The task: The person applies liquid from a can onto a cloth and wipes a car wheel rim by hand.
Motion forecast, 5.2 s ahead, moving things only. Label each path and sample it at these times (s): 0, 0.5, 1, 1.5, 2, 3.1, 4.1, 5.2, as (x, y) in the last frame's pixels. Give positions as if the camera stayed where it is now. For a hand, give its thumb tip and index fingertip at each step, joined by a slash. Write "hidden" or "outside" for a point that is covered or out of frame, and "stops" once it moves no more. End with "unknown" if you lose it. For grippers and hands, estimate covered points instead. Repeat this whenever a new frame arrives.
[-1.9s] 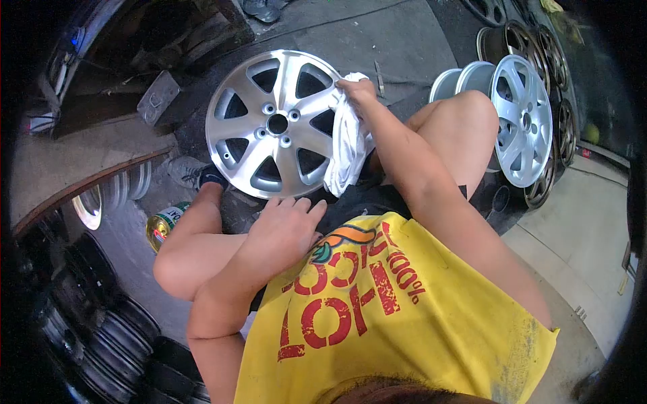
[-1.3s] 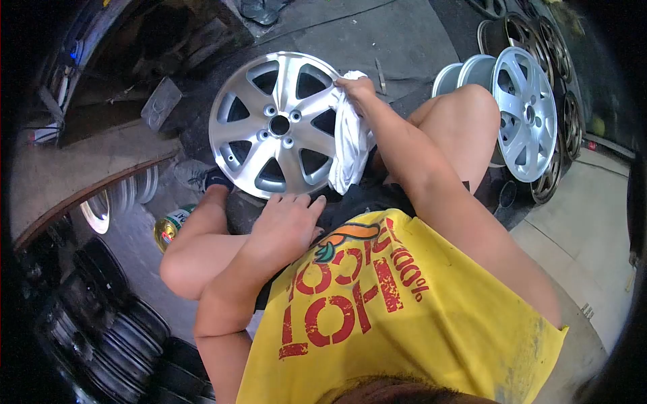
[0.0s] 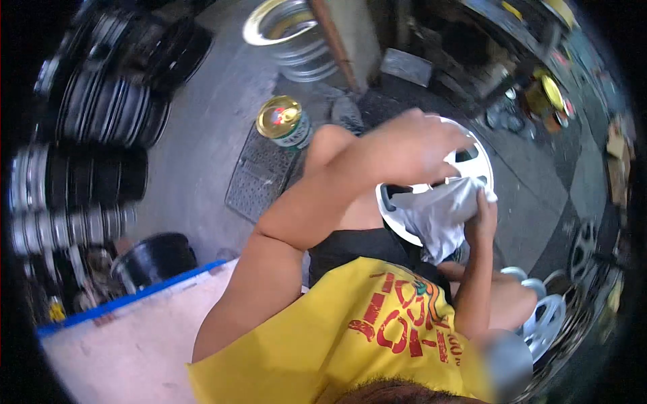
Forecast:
white cloth: (439, 214) (413, 167) (355, 128) (366, 133) (371, 133) (343, 129) (502, 255) (460, 254)
green and white can with gold lid: (284, 123) (285, 121) (299, 121) (314, 110) (312, 109) (278, 131) (271, 151) (271, 151)
left hand: (452, 173)/(462, 144) (270, 123)/(259, 119) (272, 114)/(273, 108) (297, 103)/(290, 93) (319, 126)/(304, 88) (288, 145)/(255, 131) (465, 322)/(459, 303) (441, 261)/(447, 256)
right hand: (477, 190)/(472, 183) (428, 137)/(430, 128) (331, 127)/(334, 122) (337, 128)/(337, 118) (343, 126)/(343, 114) (339, 122)/(334, 115) (555, 222)/(556, 221) (472, 231)/(474, 224)

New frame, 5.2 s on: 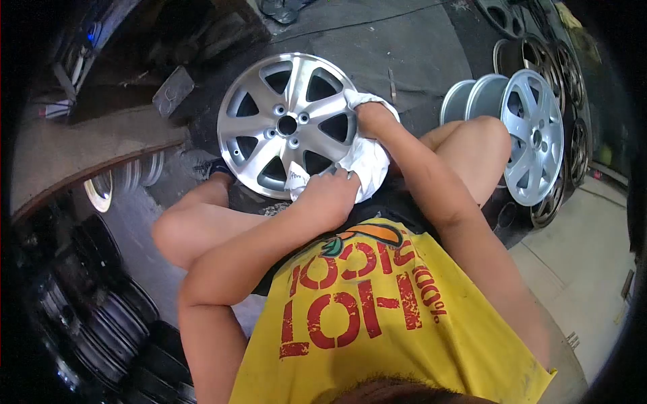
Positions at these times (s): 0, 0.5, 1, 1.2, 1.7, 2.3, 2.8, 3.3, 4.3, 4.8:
left hand: (343, 199)/(346, 186) (348, 196)/(353, 182) (343, 196)/(349, 182) (342, 197)/(349, 182) (341, 194)/(348, 179) (344, 192)/(351, 178) (345, 190)/(350, 179) (347, 189)/(348, 179) (349, 188)/(351, 177) (349, 193)/(350, 184)

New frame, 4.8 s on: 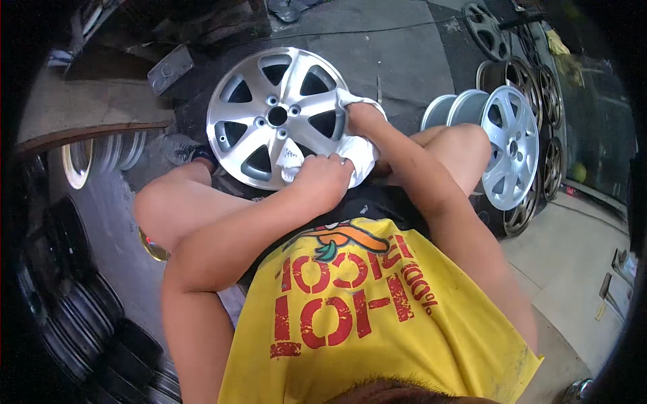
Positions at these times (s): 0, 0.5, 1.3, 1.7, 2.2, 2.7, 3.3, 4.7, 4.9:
left hand: (340, 179)/(341, 171) (333, 181)/(338, 170) (335, 176)/(337, 166) (326, 179)/(332, 166) (335, 179)/(338, 169) (338, 181)/(339, 173) (338, 182)/(339, 174) (340, 176)/(342, 167) (339, 175)/(340, 166)

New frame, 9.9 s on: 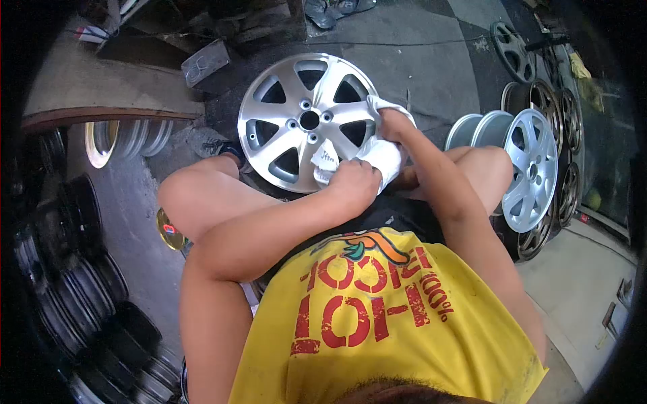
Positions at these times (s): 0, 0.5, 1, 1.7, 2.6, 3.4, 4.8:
white cloth: (381, 157) (398, 158) (371, 203) (399, 167) (396, 164) (389, 160) (381, 160)
left hand: (366, 188)/(368, 179) (344, 216)/(349, 202) (350, 164)/(359, 150) (391, 219)/(385, 198) (385, 202)/(387, 184) (380, 197)/(382, 182) (373, 198)/(374, 189)
right hand: (383, 131)/(375, 114) (433, 133)/(422, 118) (411, 215)/(392, 168) (382, 121)/(400, 115) (376, 127)/(367, 114) (374, 129)/(361, 111) (372, 130)/(362, 111)

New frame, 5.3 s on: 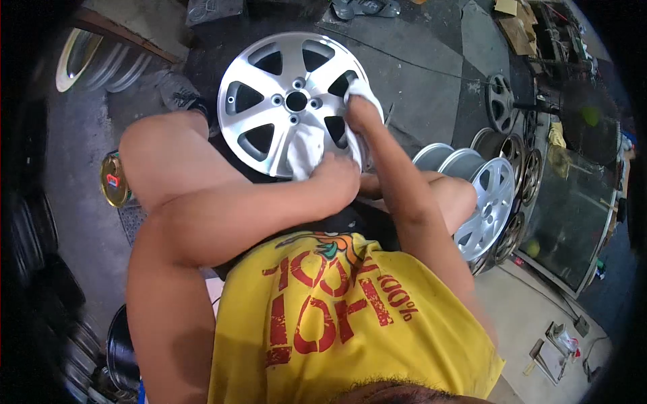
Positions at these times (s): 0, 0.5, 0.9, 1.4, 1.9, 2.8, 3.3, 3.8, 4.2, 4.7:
white cloth: (329, 139) (329, 191) (326, 189) (365, 182) (410, 154) (318, 181) (274, 187) (264, 154) (293, 95) (337, 163)
left hand: (349, 182)/(347, 174) (359, 239)/(360, 233) (357, 245)/(364, 238) (352, 215)/(362, 204) (349, 211)/(368, 199) (347, 240)/(348, 226) (307, 240)/(305, 235) (299, 195)/(301, 183) (333, 124)/(332, 118) (357, 216)/(357, 204)
right hand: (349, 115)/(351, 106) (324, 188)/(324, 178) (324, 188)/(325, 178) (362, 138)/(373, 139) (474, 135)/(452, 111) (326, 158)/(328, 144) (267, 195)/(267, 184) (241, 142)/(245, 129) (291, 64)/(309, 56) (345, 143)/(362, 138)

